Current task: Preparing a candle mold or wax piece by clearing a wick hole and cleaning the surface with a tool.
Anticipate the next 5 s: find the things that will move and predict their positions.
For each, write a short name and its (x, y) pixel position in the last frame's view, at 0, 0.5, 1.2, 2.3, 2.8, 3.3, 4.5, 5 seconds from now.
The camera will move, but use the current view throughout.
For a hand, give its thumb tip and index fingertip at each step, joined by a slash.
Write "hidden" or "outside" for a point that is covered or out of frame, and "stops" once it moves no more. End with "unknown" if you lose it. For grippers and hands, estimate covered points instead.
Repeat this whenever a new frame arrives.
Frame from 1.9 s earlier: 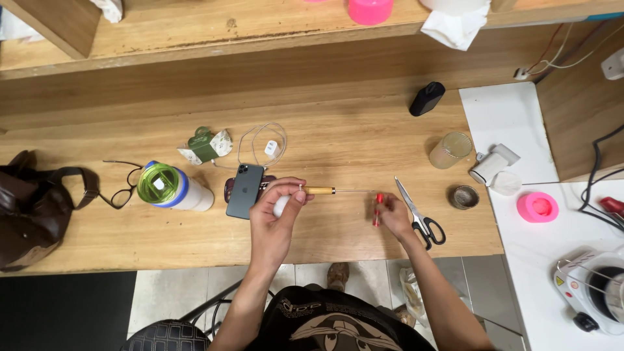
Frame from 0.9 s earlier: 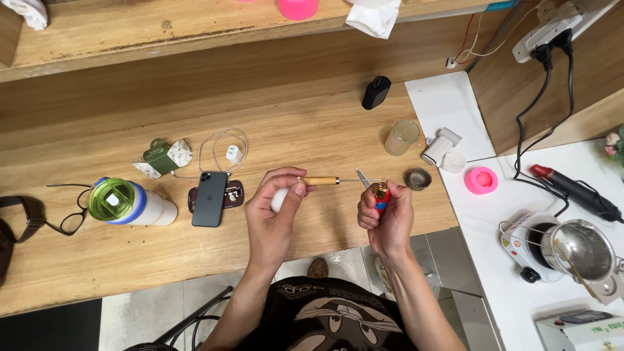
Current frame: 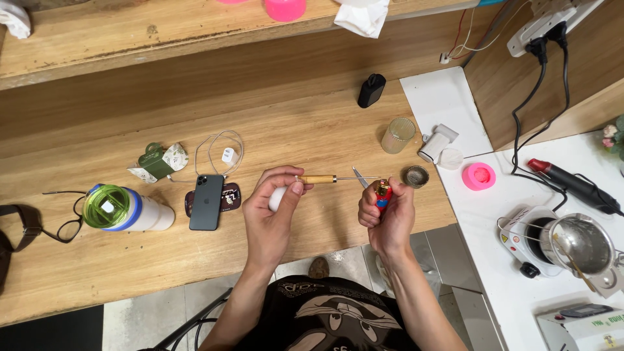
wooden-handled awl: (330, 178) (334, 176) (337, 177) (341, 177) (335, 175) (302, 169) (396, 218) (381, 222)
small white wax candle: (277, 199) (281, 197) (283, 196) (287, 196) (282, 196) (269, 201) (325, 185) (330, 191)
red lighter: (383, 195) (380, 195) (379, 196) (387, 195) (382, 193) (324, 196) hidden hidden
short white wick: hidden hidden hidden hidden hidden (261, 169) (313, 148) (319, 154)
left hand: (299, 184)/(305, 183) (302, 182)/(308, 181) (305, 183)/(311, 180) (309, 183)/(315, 181) (303, 182)/(309, 180) (267, 179)/(276, 175) (317, 161)/(323, 164) (324, 167)/(330, 172)
right hand: (397, 178)/(376, 203) (395, 177)/(374, 202) (393, 179)/(372, 203) (403, 178)/(380, 202) (395, 176)/(373, 199) (333, 198)/(339, 178) (410, 217)/(393, 206) (383, 221)/(376, 208)

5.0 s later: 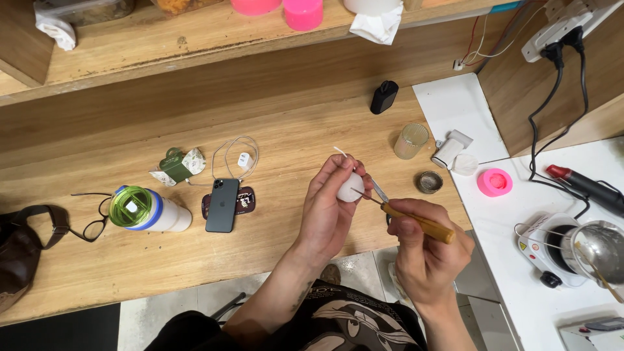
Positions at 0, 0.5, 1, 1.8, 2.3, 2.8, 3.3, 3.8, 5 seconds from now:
wooden-handled awl: (402, 214) (391, 222) (402, 211) (397, 195) (388, 190) (370, 210) (365, 203) (368, 206) (384, 214)
small white wax candle: (350, 187) (355, 188) (355, 186) (359, 185) (360, 170) (360, 182) (351, 175) (341, 168) (346, 172)
short white wick: (340, 151) (346, 154) (347, 151) (353, 150) (317, 134) (327, 135) (318, 131) (326, 140) hidden
left hand: (345, 164)/(350, 168) (350, 165)/(354, 170) (351, 163)/(354, 167) (357, 162)/(362, 168) (328, 140)/(339, 141) (337, 139)/(348, 146) (330, 134)/(341, 142) (334, 137)/(341, 148) (343, 152)/(348, 157)
right hand: (404, 213)/(397, 202) (383, 218)/(390, 212) (403, 207)/(397, 202) (395, 190)/(394, 187) (403, 192)/(397, 188) (383, 204)/(364, 213) (369, 215)/(370, 210) (364, 212)/(379, 213) (376, 220)/(392, 221)

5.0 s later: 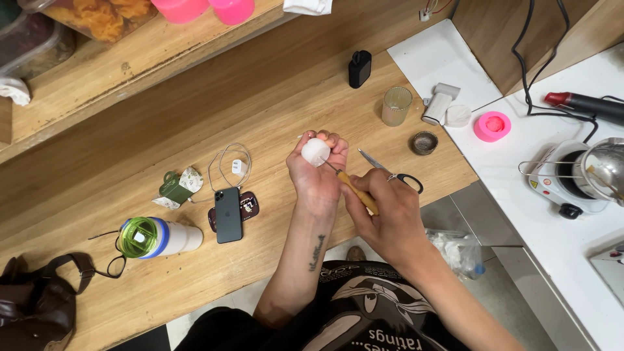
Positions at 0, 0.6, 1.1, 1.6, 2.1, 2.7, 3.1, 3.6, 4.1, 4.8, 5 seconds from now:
wooden-handled awl: (350, 183) (359, 193) (352, 187) hidden hidden (391, 182) (464, 188) outside outside outside outside
small white wax candle: (315, 151) (330, 161) (341, 163) (364, 174) (358, 171) (352, 148) (416, 155) (565, 170) outside outside (613, 143)
short white wick: hidden (300, 122) (300, 115) (323, 116) (313, 118) (317, 115) (397, 111) (553, 120) hidden hidden hidden
left hand: (306, 133)/(311, 136) (303, 125)/(316, 126) (309, 120)/(322, 121) (333, 124)/(352, 132) (325, 123)/(341, 131) (327, 117)/(338, 123) (405, 116)/(414, 126) (561, 126)/(567, 140) outside outside (617, 120)/(623, 127)
right hand: (345, 191)/(359, 188) (372, 185)/(372, 217) (358, 193)/(351, 180) (374, 187)/(364, 180) (370, 186)/(363, 179) (384, 185)/(390, 175) (448, 192)/(452, 183) (615, 215)/(611, 214) outside outside outside

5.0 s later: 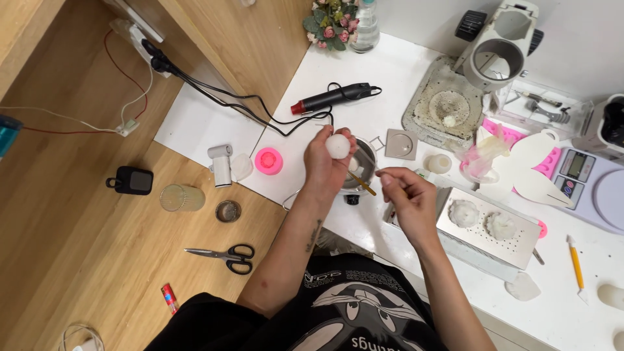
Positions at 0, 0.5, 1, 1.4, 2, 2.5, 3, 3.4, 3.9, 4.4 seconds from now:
wooden-handled awl: (384, 179) (344, 251) (352, 206) (348, 201) hidden hidden (260, 172) stops
small white wax candle: (337, 146) (213, 200) (328, 230) (328, 233) (260, 222) (275, 204) (292, 184) (332, 214) (348, 215) (348, 223)
short white wick: hidden hidden hidden hidden hidden hidden hidden (353, 176) (374, 170) (378, 176)
left hand: (327, 126)/(335, 130) (197, 179)/(203, 179) (329, 196)/(335, 201) (329, 198)/(338, 206) (258, 196)/(262, 197) (260, 167)/(262, 173) (293, 154)/(300, 159) (348, 187)/(351, 194) (361, 183)/(367, 192) (362, 186)/(366, 201)
right hand: (384, 178)/(379, 173) (334, 236)/(330, 232) (355, 181)/(337, 185) (360, 177)/(353, 177) (364, 172)/(369, 170) (357, 187)/(365, 189) (337, 182)/(336, 173) (356, 175)/(350, 176) (376, 174)/(369, 173) (392, 174)/(383, 165)

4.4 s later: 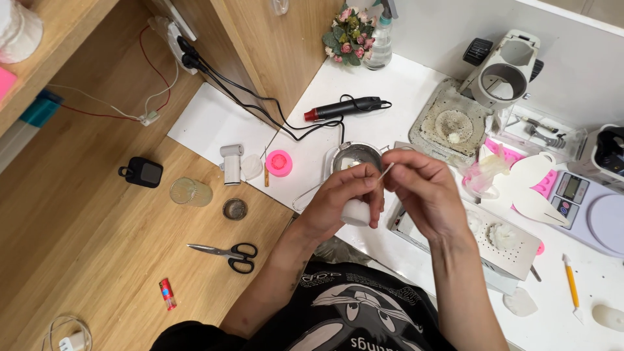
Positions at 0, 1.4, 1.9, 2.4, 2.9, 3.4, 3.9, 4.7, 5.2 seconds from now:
small white wax candle: (356, 213) (363, 201) (341, 174) (345, 173) (350, 173) (345, 172) (351, 174) (357, 170) (311, 178)
short white wick: (386, 171) (379, 153) (357, 180) (356, 177) (358, 178) (361, 178) (366, 178) (375, 176) hidden
left hand: (371, 178)/(374, 193) (370, 164)/(375, 178) (323, 140)/(338, 152) (323, 140)/(340, 155) (329, 142)/(349, 157) (324, 139)/(341, 153) (331, 140)/(349, 156) (336, 137)/(352, 151) (299, 163)/(307, 165)
right hand: (398, 170)/(390, 161) (384, 159)/(375, 158) (364, 187)/(361, 179) (359, 182)/(361, 180) (358, 183)/(362, 179) (358, 182)/(362, 172) (365, 179)/(366, 175) (367, 179)/(372, 169) (396, 173)/(398, 177)

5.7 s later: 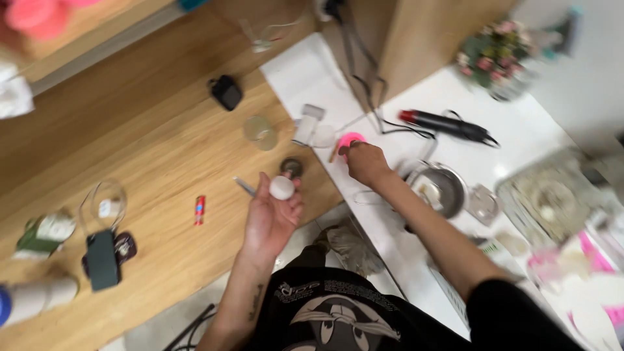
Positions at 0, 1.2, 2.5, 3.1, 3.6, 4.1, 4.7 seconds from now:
wooden-handled awl: (334, 151) (585, 225) outside outside outside outside outside
small white wax candle: (282, 187) (453, 176) (552, 228) (549, 226) (568, 229) (552, 219) (547, 215)
short white wick: hidden (460, 166) hidden hidden hidden (564, 213) (558, 209)
left hand: (261, 173)/(285, 176) (432, 149)/(471, 160) (545, 201)/(577, 216) (544, 196)/(577, 210) (564, 215)/(588, 212) (541, 192)/(573, 209) (535, 188)/(570, 202)
right hand: (353, 161)/(344, 153) (623, 238)/outside outside outside outside outside outside

